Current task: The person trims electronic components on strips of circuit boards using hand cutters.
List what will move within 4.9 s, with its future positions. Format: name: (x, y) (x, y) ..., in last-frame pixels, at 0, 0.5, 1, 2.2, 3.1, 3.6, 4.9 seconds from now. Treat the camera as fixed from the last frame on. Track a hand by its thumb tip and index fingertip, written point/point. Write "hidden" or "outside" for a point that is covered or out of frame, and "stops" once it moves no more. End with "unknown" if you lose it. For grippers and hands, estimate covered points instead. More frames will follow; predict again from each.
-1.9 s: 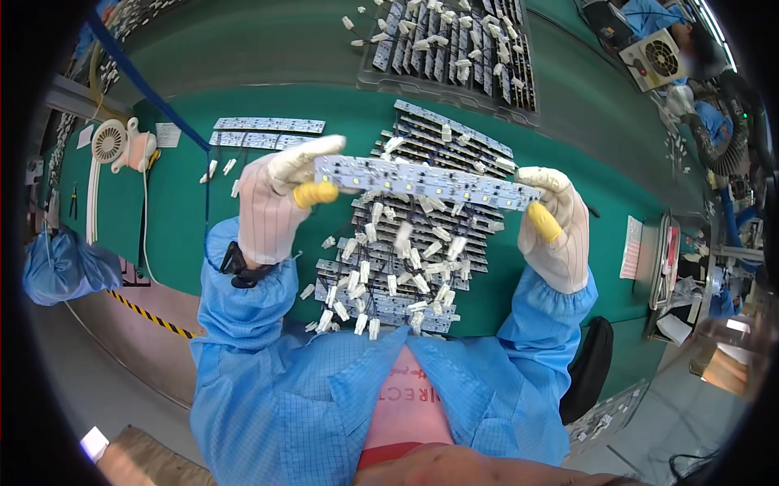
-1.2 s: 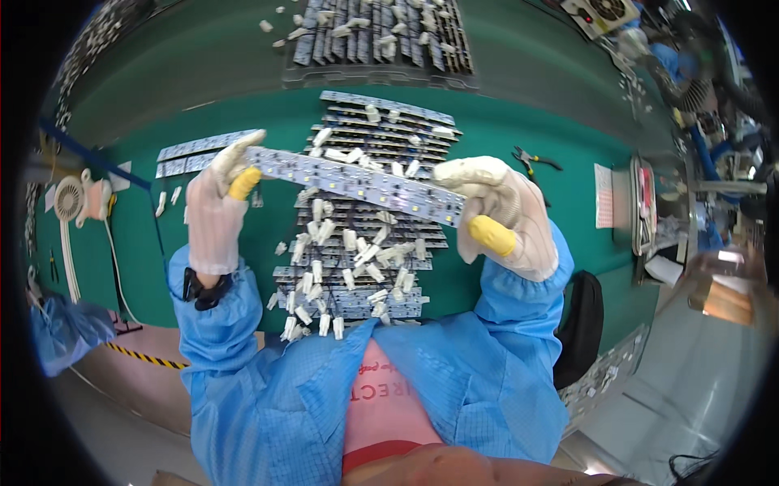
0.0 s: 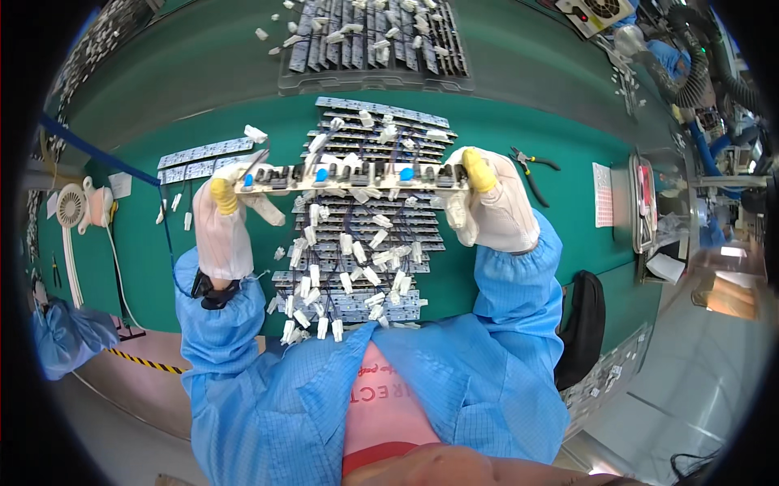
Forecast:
LED circuit board strip with wires: (351, 177) (320, 172) (214, 136) stops
LED circuit board strip with wires: (383, 111) (383, 111) (386, 99) (365, 220) (355, 221) (356, 232) (379, 229)
hand cutters with black and yellow handles: (529, 166) (529, 166) (529, 166) (529, 166) (529, 166) (454, 224) (521, 178)
left hand: (227, 172)/(261, 157) (209, 163)/(217, 142) (168, 132)/(159, 113) (284, 248)/(275, 205) (259, 241)/(269, 196) (289, 253)/(282, 206) (280, 249)/(294, 200)
right hand: (479, 157)/(445, 173) (452, 178)/(442, 127) (450, 113)/(452, 91) (490, 205)/(476, 176) (528, 191)/(535, 160) (446, 244)/(467, 199) (518, 184)/(534, 155)

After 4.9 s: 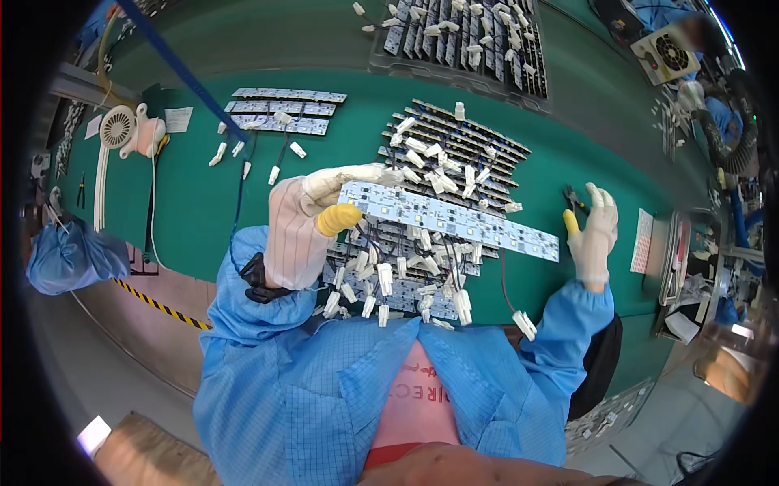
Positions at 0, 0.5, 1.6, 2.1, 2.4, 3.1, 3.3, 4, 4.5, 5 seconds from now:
LED circuit board strip with wires: (453, 219) (446, 212) (430, 204) (406, 202) (405, 205) (405, 205) (407, 206) (448, 213) (436, 202) (434, 203)
hand cutters with black and yellow handles: (576, 203) (576, 203) (576, 203) (576, 203) (568, 238) (546, 242) (584, 199) (599, 218) stops
left hand: (362, 213)/(378, 171) (359, 240)/(359, 182) (307, 162)/(323, 146) (283, 174)/(307, 143) (287, 172)/(307, 141) (291, 173)/(307, 145) (294, 175)/(311, 148) (366, 243)/(359, 180) (333, 181)/(335, 149) (337, 198)/(335, 154)
right hand: (572, 210)/(592, 186) (561, 228)/(542, 184) (530, 251)/(517, 201) (559, 227)/(594, 194) (566, 246)/(571, 225) (530, 257)/(550, 227) (573, 215)/(590, 201) (553, 222)/(540, 190) (541, 241)/(528, 201) (545, 230)/(531, 193)

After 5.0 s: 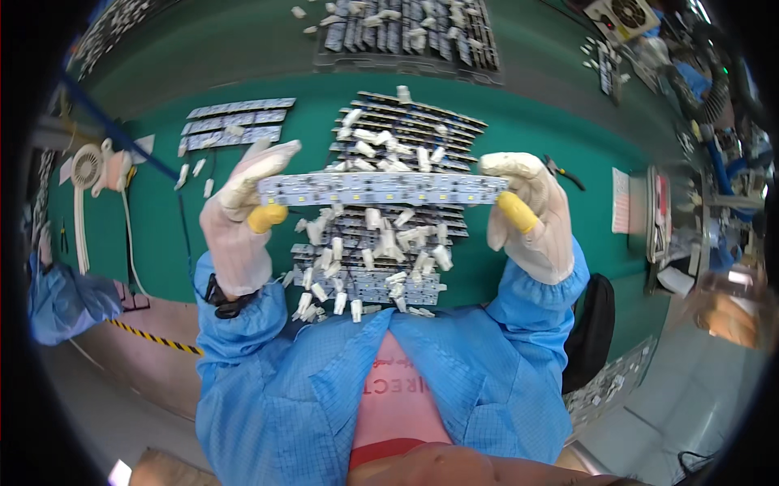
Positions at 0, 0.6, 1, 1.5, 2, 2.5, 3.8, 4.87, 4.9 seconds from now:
LED circuit board strip with wires: (385, 188) (389, 181) (389, 179) (390, 181) (395, 183) (371, 177) (264, 76) (248, 93) (248, 93)
LED circuit board strip with wires: (422, 106) (422, 106) (422, 106) (422, 106) (422, 106) (422, 106) (422, 106) (386, 199) (388, 202)
left hand: (288, 198)/(284, 156) (297, 202)/(287, 159) (286, 168)/(285, 132) (282, 179)/(299, 149) (288, 207)/(294, 155) (274, 180)/(281, 138) (192, 99)/(202, 82) (304, 186)/(305, 179) (304, 191)/(305, 178)
right hand: (506, 199)/(487, 164) (517, 197)/(490, 157) (507, 225)/(483, 168) (529, 200)/(488, 164) (530, 206)/(496, 157) (496, 177)/(475, 150) (488, 154)/(489, 111) (444, 230)/(467, 175) (446, 232)/(469, 179)

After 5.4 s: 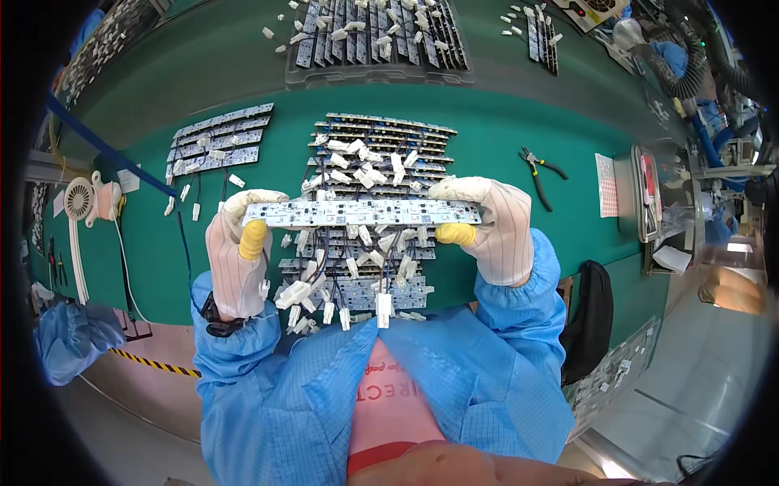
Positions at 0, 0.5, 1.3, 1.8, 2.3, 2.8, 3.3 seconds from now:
LED circuit board strip with wires: (363, 213) (361, 217) (360, 227) (380, 230) (375, 237) (361, 215) (354, 208)
hand cutters with black and yellow handles: (538, 168) (538, 168) (499, 224) (460, 197) (417, 222) (553, 161) hidden
left hand: (257, 213)/(271, 200) (260, 220)/(277, 200) (256, 231)/(259, 206) (313, 237)/(310, 207) (324, 252)/(322, 213) (283, 217)/(284, 192) (269, 211)/(277, 197)
right hand: (426, 241)/(441, 188) (531, 189)/(555, 154) (492, 248)/(511, 204) (454, 226)/(471, 174) (422, 243)/(426, 196) (543, 151)/(573, 124) (484, 36)/(508, 24)

